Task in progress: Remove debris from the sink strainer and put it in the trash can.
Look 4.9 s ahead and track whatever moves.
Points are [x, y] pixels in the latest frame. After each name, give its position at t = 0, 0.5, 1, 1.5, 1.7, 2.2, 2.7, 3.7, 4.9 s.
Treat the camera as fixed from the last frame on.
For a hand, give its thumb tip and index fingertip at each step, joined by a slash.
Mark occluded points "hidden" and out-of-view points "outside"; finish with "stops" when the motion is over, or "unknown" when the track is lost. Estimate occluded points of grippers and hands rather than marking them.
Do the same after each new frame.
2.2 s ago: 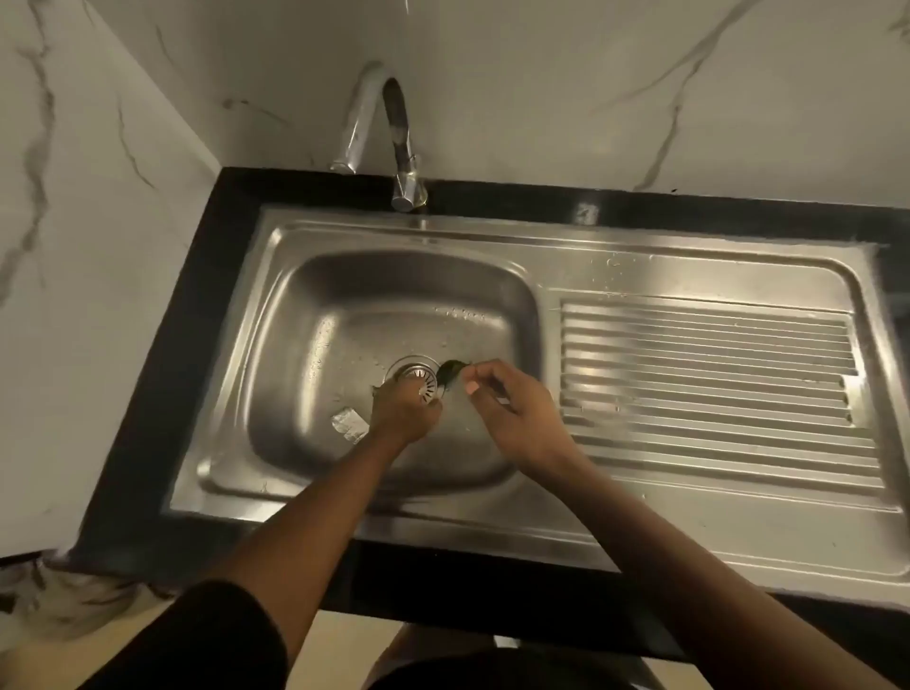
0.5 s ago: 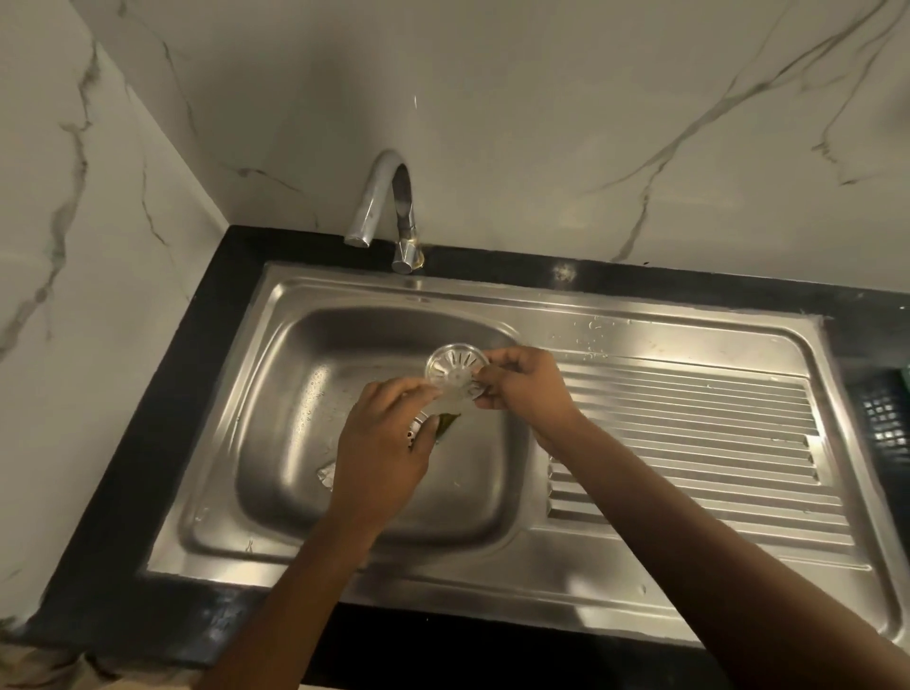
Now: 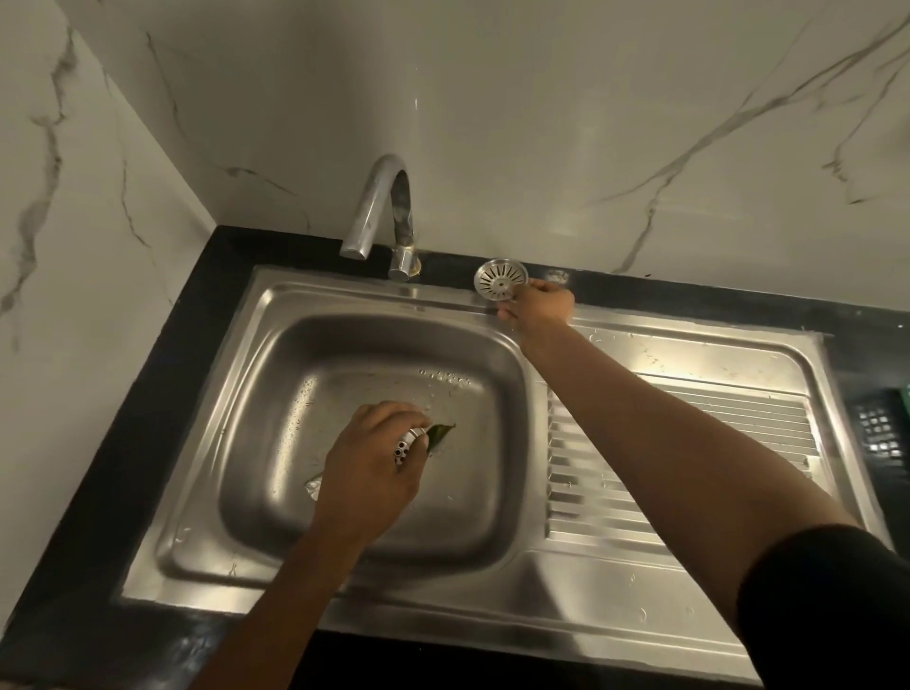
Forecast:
green leaf scraps: [438, 434] [438, 434] [424, 438] [421, 451] [422, 426] [387, 438] [382, 440] [419, 470] [438, 500]
small green leaf: [363, 458] [363, 458] [373, 458] [375, 455] [377, 459] [354, 455] [350, 490] [360, 496] hidden
silver foil wrapper scrap: [314, 487] [314, 487] [314, 487] [314, 487] [314, 487] [314, 487] [314, 487] [327, 523] [345, 537]
left hand: [421, 438]/[424, 426] [381, 433]/[385, 424] [356, 450]/[365, 423] [363, 461]/[364, 438] [368, 464]/[366, 445] [340, 461]/[344, 457] [330, 487]/[334, 478] [340, 505]/[344, 485] [356, 513]/[368, 501]
right hand: [511, 293]/[518, 285] [508, 290]/[515, 292] [430, 443]/[417, 419] [438, 441]/[431, 442] [431, 429]/[426, 429] [390, 443]/[391, 437] [369, 446]/[383, 441] [407, 469]/[407, 469] [421, 503]/[422, 494]

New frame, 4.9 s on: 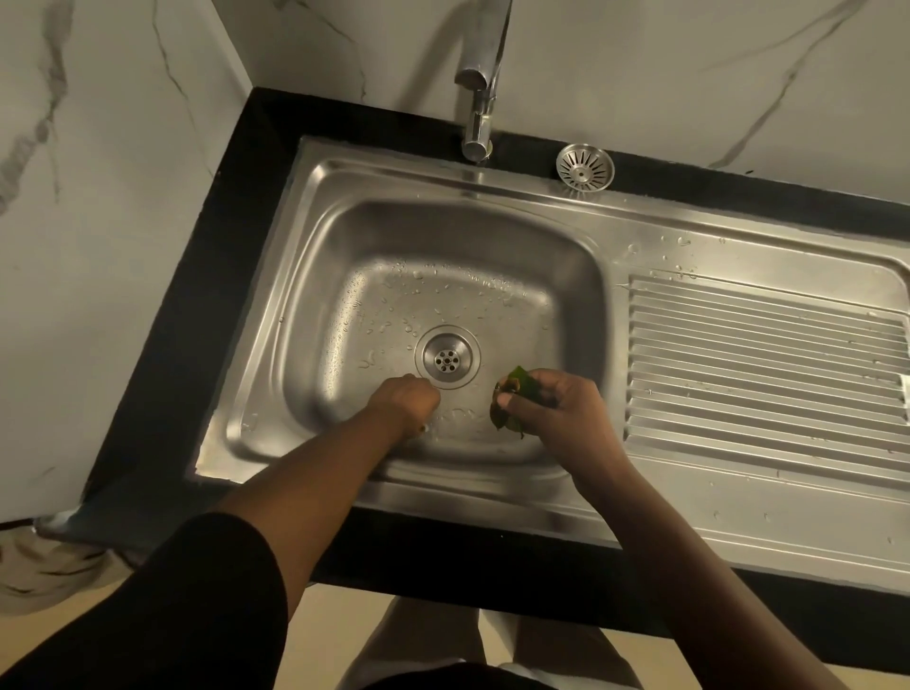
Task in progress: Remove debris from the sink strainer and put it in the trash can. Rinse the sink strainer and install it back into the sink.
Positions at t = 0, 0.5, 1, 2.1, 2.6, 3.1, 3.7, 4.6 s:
green leaf scraps: [515, 398] [532, 403] [490, 443] [268, 594] [278, 533] [299, 553] [299, 553] hidden
small green leaf: hidden [439, 392] [376, 501] outside [228, 599] hidden hidden hidden
silver foil wrapper scrap: [422, 428] [415, 458] [401, 520] outside [228, 591] hidden hidden hidden
left hand: [411, 415]/[421, 404] [436, 402]/[435, 392] [372, 504]/[367, 493] outside [237, 605]/[231, 615] [230, 620]/[224, 606] outside [283, 546]/[284, 510]
right hand: [503, 398]/[503, 390] [527, 407]/[524, 399] [488, 477]/[480, 460] [237, 635]/[233, 623] [261, 568]/[264, 550] [259, 567]/[253, 558] [116, 688]/[98, 679] [370, 546]/[361, 524]

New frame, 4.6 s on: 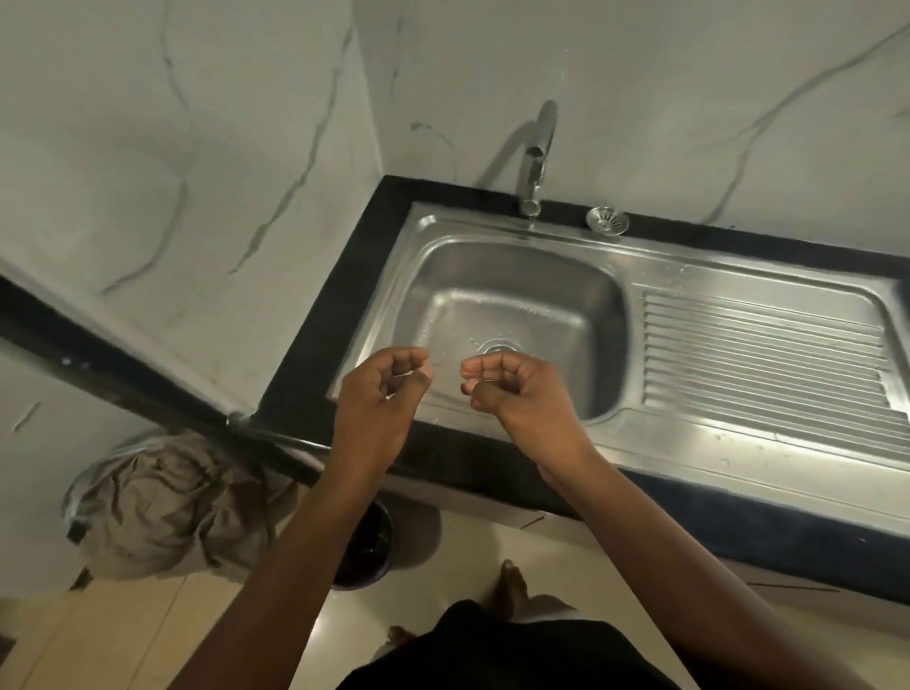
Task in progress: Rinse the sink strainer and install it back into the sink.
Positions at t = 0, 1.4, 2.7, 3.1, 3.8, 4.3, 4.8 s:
round metal sink strainer: [607, 221] [607, 221] [604, 218] [536, 255] [494, 239] [531, 241] [503, 238]
left hand: [427, 368]/[427, 352] [540, 189]/[525, 193] [485, 248]/[488, 240] [511, 254]/[513, 261] [477, 254]/[478, 249] [514, 237]/[514, 239] [481, 249]/[484, 255]
right hand: [472, 385]/[467, 370] [546, 286]/[543, 279] [602, 231]/[613, 238] [553, 260]/[552, 261] [517, 236]/[513, 233] [552, 254]/[548, 244] [525, 232]/[520, 228]

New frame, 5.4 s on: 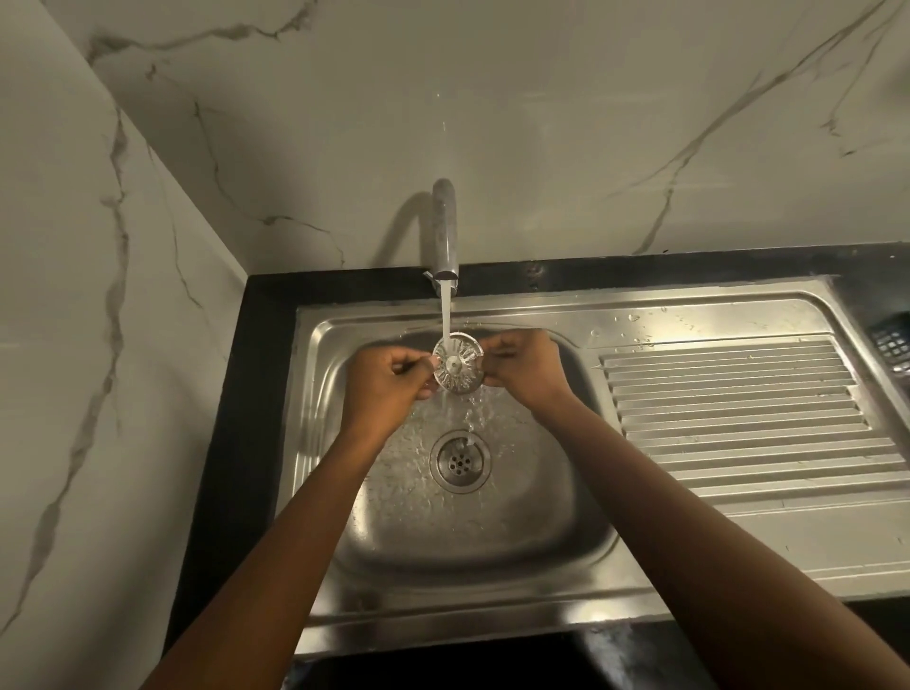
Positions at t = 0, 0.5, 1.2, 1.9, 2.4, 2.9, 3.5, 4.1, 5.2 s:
round metal sink strainer: [456, 363] [452, 370] [486, 402] [482, 404] [496, 460] [504, 443] [632, 480] [580, 508] [466, 469]
left hand: [433, 360]/[435, 359] [405, 321]/[412, 310] [422, 326]/[437, 280] [454, 409]/[453, 400] [415, 408]/[423, 409] [440, 436]/[444, 429] [572, 479]/[584, 482] [564, 539]/[552, 526] [439, 482]/[445, 480]
right hand: [482, 366]/[477, 356] [472, 355]/[462, 352] [516, 405]/[514, 401] [513, 403]/[511, 399] [508, 452]/[511, 468] [520, 454]/[527, 463] [666, 500]/[664, 506] [627, 510]/[611, 504] [499, 467]/[491, 462]

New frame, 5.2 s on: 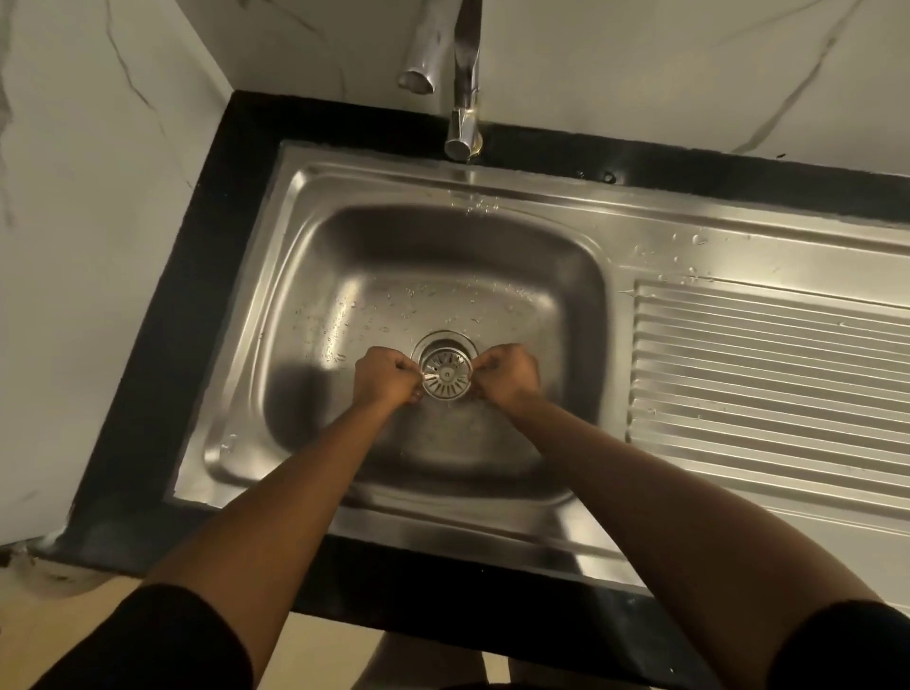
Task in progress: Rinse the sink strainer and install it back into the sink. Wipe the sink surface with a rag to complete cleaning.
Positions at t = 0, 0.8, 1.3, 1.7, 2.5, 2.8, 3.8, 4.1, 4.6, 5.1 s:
left hand: [413, 380]/[419, 379] [420, 372]/[418, 372] [420, 362]/[424, 364] [446, 373]/[447, 375] [850, 469]/[854, 460] outside outside outside outside outside
right hand: [480, 380]/[471, 373] [477, 364]/[468, 356] [478, 364]/[465, 359] [509, 390]/[495, 379] outside outside outside outside outside outside

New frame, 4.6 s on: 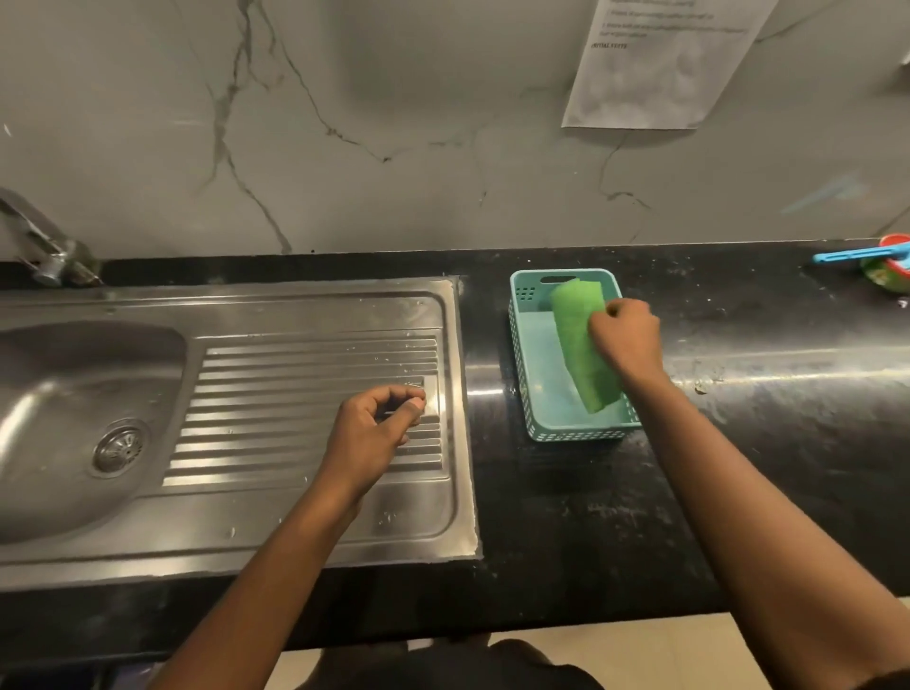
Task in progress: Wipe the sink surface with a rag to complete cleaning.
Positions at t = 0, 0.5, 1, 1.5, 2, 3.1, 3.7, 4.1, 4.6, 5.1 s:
green rag: [587, 341] [449, 302] [410, 333] [398, 355] [397, 365] [372, 360] [202, 387] [384, 379] [199, 407] [344, 420]
left hand: [413, 399]/[423, 392] [312, 389]/[322, 384] [260, 394]/[270, 388] [257, 399]/[267, 393] [212, 395]/[221, 389] [164, 409]/[173, 404] [123, 404]/[134, 398] [134, 414]/[143, 408] [112, 417]/[121, 412] [156, 439]/[169, 436]
right hand: [605, 326]/[601, 332] [446, 294]/[452, 281] [390, 348]/[392, 318] [414, 347]/[404, 346] [360, 378]/[391, 341] [343, 358]/[379, 339] [193, 422]/[192, 384] [364, 402]/[392, 370] [154, 445]/[190, 402] [321, 461]/[354, 413]

